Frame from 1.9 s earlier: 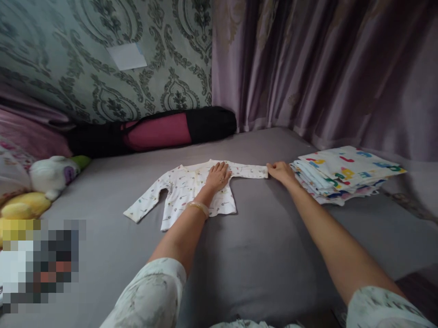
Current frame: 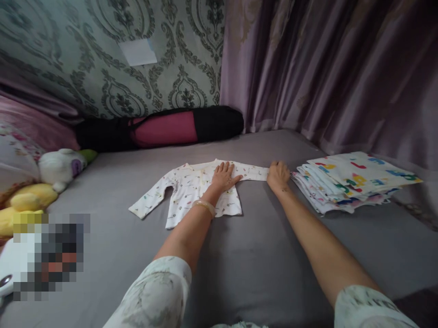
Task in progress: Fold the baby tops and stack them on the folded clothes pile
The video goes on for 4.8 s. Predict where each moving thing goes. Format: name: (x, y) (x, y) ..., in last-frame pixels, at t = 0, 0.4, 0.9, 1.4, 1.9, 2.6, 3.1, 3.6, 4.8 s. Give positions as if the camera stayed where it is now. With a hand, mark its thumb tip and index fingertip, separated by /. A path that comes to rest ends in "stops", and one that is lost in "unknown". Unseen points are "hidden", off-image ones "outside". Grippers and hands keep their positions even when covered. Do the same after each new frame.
right hand: (274, 167)/(271, 165) (227, 168)/(228, 163) (245, 173)/(246, 166) (243, 174)/(243, 164) (207, 172)/(213, 164) (179, 177)/(175, 174) (169, 179)/(172, 170) (169, 180)/(172, 171) (201, 168)/(198, 167)

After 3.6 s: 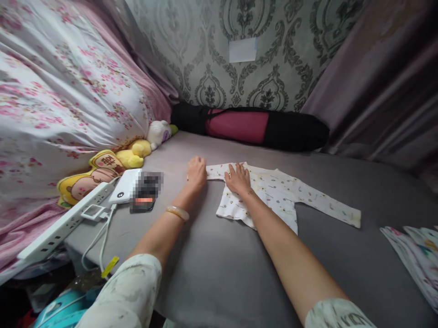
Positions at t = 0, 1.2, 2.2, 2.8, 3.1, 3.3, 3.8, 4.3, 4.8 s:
left hand: (204, 166)/(205, 166) (207, 181)/(205, 182) (224, 205)/(219, 201) (238, 198)/(241, 193) (253, 193)/(250, 183) (253, 196)/(250, 184) (249, 229)/(250, 210) (250, 230)/(247, 235) (243, 220)/(249, 220)
right hand: (227, 173)/(230, 165) (265, 174)/(260, 171) (295, 227)/(296, 223) (275, 210)/(272, 199) (262, 191)/(264, 183) (262, 195)/(263, 185) (262, 232)/(260, 213) (261, 233)/(255, 223) (262, 232)/(255, 223)

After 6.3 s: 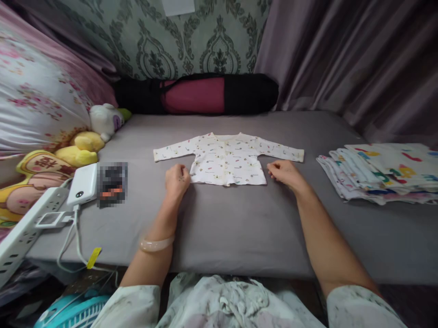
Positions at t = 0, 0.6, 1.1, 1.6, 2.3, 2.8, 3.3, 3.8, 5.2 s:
left hand: (185, 169)/(187, 168) (194, 170)/(193, 176) (196, 173)/(192, 178) (192, 177)/(188, 178) (218, 180)/(217, 169) (212, 177)/(209, 166) (213, 178)/(209, 167) (212, 179)/(213, 171) (193, 173)/(196, 172)
right hand: (265, 164)/(266, 170) (257, 170)/(261, 177) (257, 174)/(265, 178) (262, 180)/(270, 185) (237, 173)/(239, 161) (233, 170)/(234, 158) (235, 161)/(240, 151) (220, 152)/(220, 151) (195, 162)/(197, 151)

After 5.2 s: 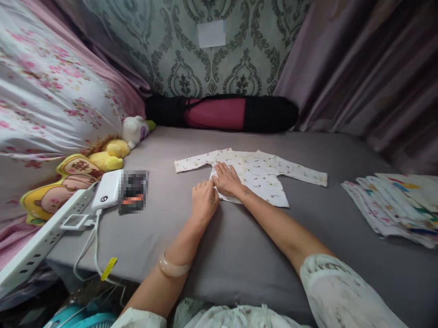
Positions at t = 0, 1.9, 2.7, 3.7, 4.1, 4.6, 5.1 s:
left hand: (212, 189)/(215, 188) (273, 176)/(276, 177) (273, 167)/(276, 160) unknown

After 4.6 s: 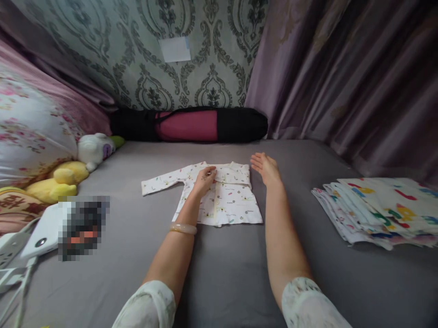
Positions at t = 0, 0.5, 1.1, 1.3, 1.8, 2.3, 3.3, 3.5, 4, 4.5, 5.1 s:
left hand: (216, 172)/(217, 168) (210, 172)/(212, 166) (207, 178)/(211, 171) (213, 174)/(213, 167) (220, 177)/(214, 169) (217, 179)/(212, 171) (153, 183)/(145, 184) (151, 184)/(143, 185) (151, 180)/(153, 181) (145, 166)/(146, 167) (164, 152)/(165, 155)
right hand: (261, 153)/(253, 154) (234, 171)/(235, 163) (229, 173)/(236, 166) (233, 171)/(240, 163) (235, 173)/(245, 166) (235, 172)/(244, 166) (202, 183)/(206, 173) unknown

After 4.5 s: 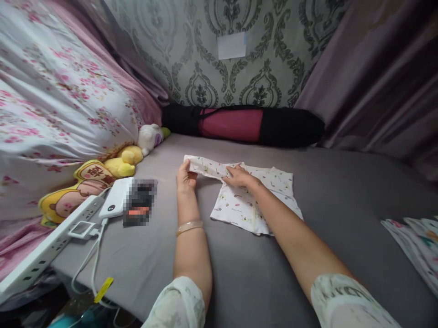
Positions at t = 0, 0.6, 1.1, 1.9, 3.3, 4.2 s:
left hand: (190, 159)/(190, 160) (212, 149)/(211, 152) (250, 164)/(253, 165) (233, 181)/(238, 166) (244, 176)/(236, 168) (249, 175)/(240, 168)
right hand: (223, 179)/(226, 169) (223, 178)/(228, 164) (265, 170)/(255, 174) (270, 175)/(267, 172) (269, 181)/(273, 173) (271, 179)/(277, 172)

